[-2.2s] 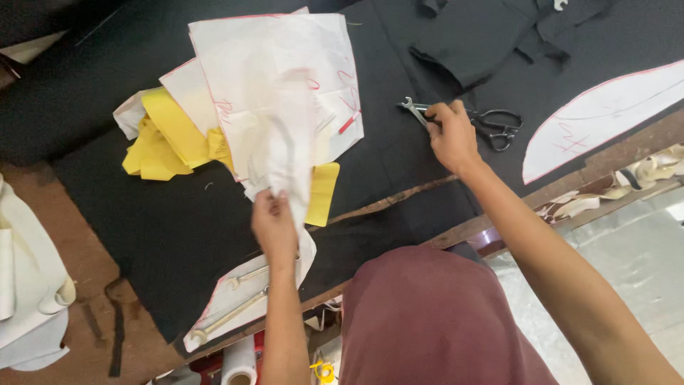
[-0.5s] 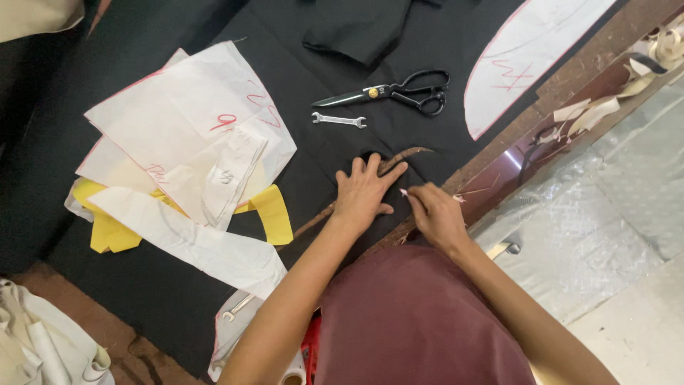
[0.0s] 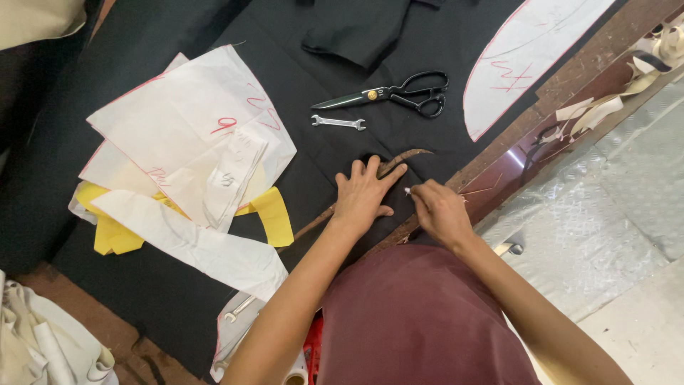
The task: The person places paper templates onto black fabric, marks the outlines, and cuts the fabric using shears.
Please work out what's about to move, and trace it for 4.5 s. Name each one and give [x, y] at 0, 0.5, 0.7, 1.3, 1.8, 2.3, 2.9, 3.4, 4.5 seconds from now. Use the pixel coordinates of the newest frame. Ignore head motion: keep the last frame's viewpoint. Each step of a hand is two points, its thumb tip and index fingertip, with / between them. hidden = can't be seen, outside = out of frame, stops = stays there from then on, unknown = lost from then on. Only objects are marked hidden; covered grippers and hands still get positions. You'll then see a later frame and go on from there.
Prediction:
long white paper template: [211, 248] [211, 248] [211, 248] [194, 267] outside [349, 212] [552, 176] outside outside
red marking pencil: [410, 192] [420, 174] [415, 168] [400, 147] [364, 155] [400, 190] [519, 116] outside outside
left hand: [387, 214]/[403, 165] [372, 222]/[380, 172] [327, 215]/[315, 191] [261, 267]/[214, 254] [118, 382]/outside [340, 247]/[338, 235] [475, 174]/[480, 166] [617, 60]/outside outside
right hand: [414, 196]/[412, 191] [425, 176]/[423, 172] [434, 174]/[420, 165] [413, 163]/[396, 161] [371, 175]/[354, 173] [392, 251]/[392, 214] [569, 177]/[544, 132] outside outside

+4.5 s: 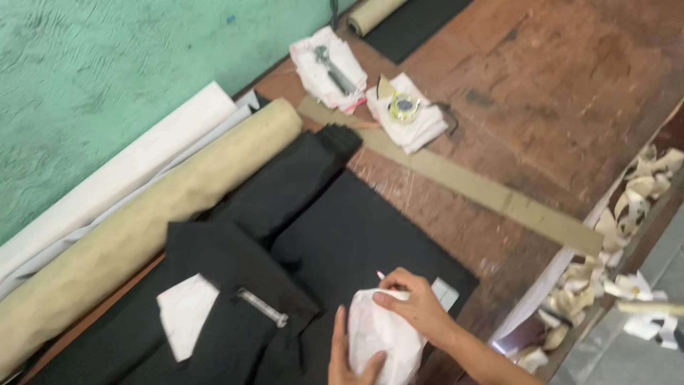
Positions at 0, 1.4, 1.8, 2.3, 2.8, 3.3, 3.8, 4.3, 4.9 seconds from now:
long white paper template: [383, 337] [407, 51] [392, 68] [364, 78] hidden hidden hidden hidden hidden
red marking pencil: [384, 278] hidden hidden [401, 126] [345, 214] [287, 346] outside outside [294, 383]
long black fabric piece: outside outside outside outside outside outside outside [152, 328] [136, 346]
shiny yellow tape measure: [403, 106] [444, 22] [400, 67] hidden hidden hidden hidden hidden hidden
left hand: [378, 352]/[340, 307] [399, 55]/[375, 44] [392, 90]/[365, 83] [357, 306]/[317, 343] outside outside outside [118, 369]/[115, 364] outside
right hand: [376, 296]/[383, 293] [432, 34]/[450, 21] [398, 80]/[409, 48] [390, 130]/[387, 122] [334, 222]/[329, 220] [276, 355]/[272, 346] outside/[271, 381] outside outside/[286, 381]

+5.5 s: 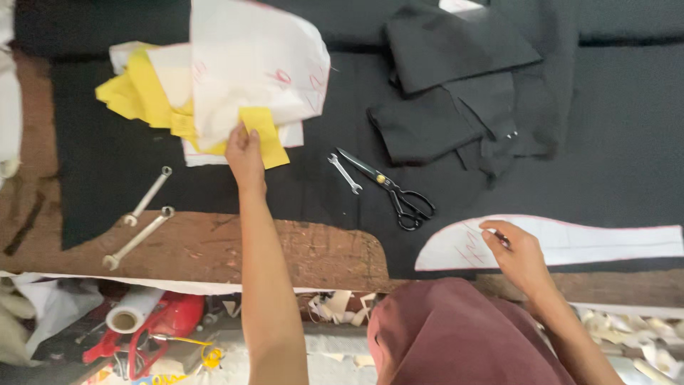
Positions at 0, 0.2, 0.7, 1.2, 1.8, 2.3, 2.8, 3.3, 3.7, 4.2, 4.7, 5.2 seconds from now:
curved white paper template with red outline: [545, 243] [545, 243] [545, 243] [545, 243] [524, 233] [492, 222] [495, 217] [479, 216] [471, 214] [486, 219] stops
red marking pencil: [500, 237] [504, 236] [502, 235] [527, 239] outside hidden hidden hidden hidden [657, 206] hidden hidden
small silver wrench: [344, 173] [344, 173] [344, 173] [344, 173] [344, 173] [344, 173] [344, 173] [344, 173] [344, 173] [344, 173] [314, 149] [309, 171]
large silver combination wrench: [139, 238] [139, 238] [139, 238] [164, 221] [505, 253] [552, 232] [536, 219] [510, 218] [510, 218] [510, 218] [505, 217] [497, 216]
yellow strip template: [262, 135] [265, 131] [275, 166] stops
large white paper template marked 9: [256, 66] [256, 58] [270, 74] stops
left hand: [254, 133]/[248, 123] [258, 151]/[246, 136] [198, 233]/[160, 216] [162, 232]/[153, 234] [511, 253]/[520, 232] [570, 235]/[579, 218] [557, 230]/[567, 208] [460, 239]/[433, 222] [417, 243]/[400, 231] [399, 251]/[380, 238] [323, 158]/[301, 141] [308, 179]/[293, 170]
right hand: [486, 234]/[484, 226] [489, 233]/[487, 225] [487, 232]/[484, 222] [510, 239]/[508, 228] [676, 235]/outside [657, 233]/outside [664, 235]/[669, 212] [655, 235]/[651, 215] [649, 233]/[650, 209] [624, 196]/[627, 175] [547, 224]/[539, 210] [560, 213]/[553, 200]

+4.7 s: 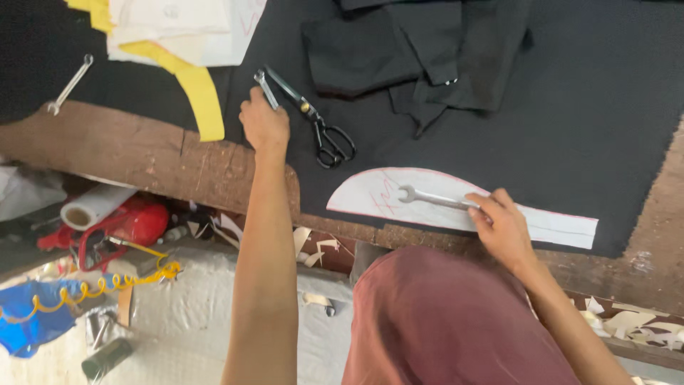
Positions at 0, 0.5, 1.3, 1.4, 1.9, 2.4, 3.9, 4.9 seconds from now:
red marking pencil: hidden hidden hidden hidden [683, 279] [659, 265] [595, 186] [595, 186]
small silver wrench: [267, 92] [264, 115] [303, 152] [303, 155] [454, 196] [631, 244] [575, 234] [575, 234]
large silver combination wrench: [447, 201] [444, 200] [470, 201] stops
black-handled shears: [311, 113] [311, 113] [311, 113] [311, 113] [311, 113] [311, 113] [417, 187] outside
left hand: [279, 105]/[259, 83] [265, 125]/[251, 112] [303, 159]/[298, 147] [300, 156]/[297, 148] [492, 209]/[501, 202] [611, 244]/[618, 236] [416, 184]/[419, 166] [568, 243]/[567, 234]
right hand: [472, 209]/[468, 194] [488, 202]/[485, 187] [601, 255]/[609, 235] [613, 259]/[625, 238] [672, 264]/outside [646, 257]/[659, 249] [466, 238]/[454, 218] outside

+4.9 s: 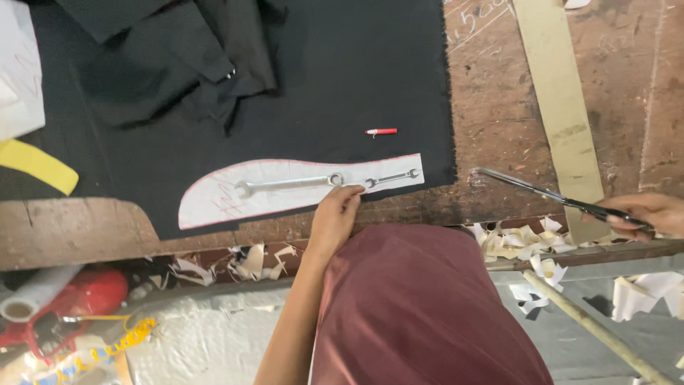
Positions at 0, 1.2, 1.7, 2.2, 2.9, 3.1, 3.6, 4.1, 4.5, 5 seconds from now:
black-handled shears: [566, 201] [502, 183] [498, 182] [484, 187] [466, 193] [457, 194] [445, 198] [434, 200] [430, 200] [422, 201]
left hand: [355, 196]/[357, 188] [362, 200]/[368, 190] [361, 202]/[366, 191] [341, 196]/[345, 187] [334, 202]/[336, 193] [334, 202]/[336, 193] [334, 203]/[336, 193] [331, 204]/[331, 195] [302, 224]/[303, 216] [297, 234]/[297, 226]
right hand: [608, 214]/[587, 214] [551, 185]/[535, 178] [543, 188]/[525, 185] [523, 193]/[504, 189] [500, 198]/[491, 197] [490, 202]/[476, 199] [477, 206]/[463, 203] [469, 208]/[457, 207] [462, 207]/[450, 202] [457, 206]/[442, 206]

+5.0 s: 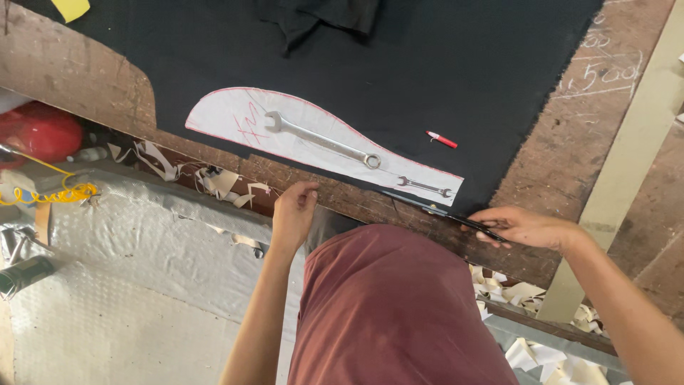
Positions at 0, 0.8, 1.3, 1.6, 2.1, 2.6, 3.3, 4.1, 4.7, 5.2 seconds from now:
black-handled shears: [444, 214] [426, 208] [417, 203] [408, 200] [395, 195] [386, 193] [380, 193] [389, 193] [371, 189] [386, 206]
thin black fabric strip: hidden [342, 213] [351, 215] [366, 214] [360, 210] [329, 213] [321, 211] [341, 190] [341, 205] [318, 216]
left hand: [313, 193]/[315, 185] [325, 209]/[326, 203] [346, 210]/[346, 200] [357, 196]/[361, 194] [350, 192]/[354, 193] [334, 197]/[339, 194] [296, 199]/[300, 194] [335, 181]/[337, 183] [332, 194]/[334, 196] [282, 214]/[288, 214]
right hand: [481, 237]/[463, 228] [460, 228]/[444, 221] [455, 223]/[438, 216] [445, 224]/[428, 215] [429, 219]/[413, 213] [423, 212]/[404, 209] [417, 208]/[399, 209] [421, 210]/[408, 210] [405, 208]/[390, 209] [423, 220]/[403, 218]

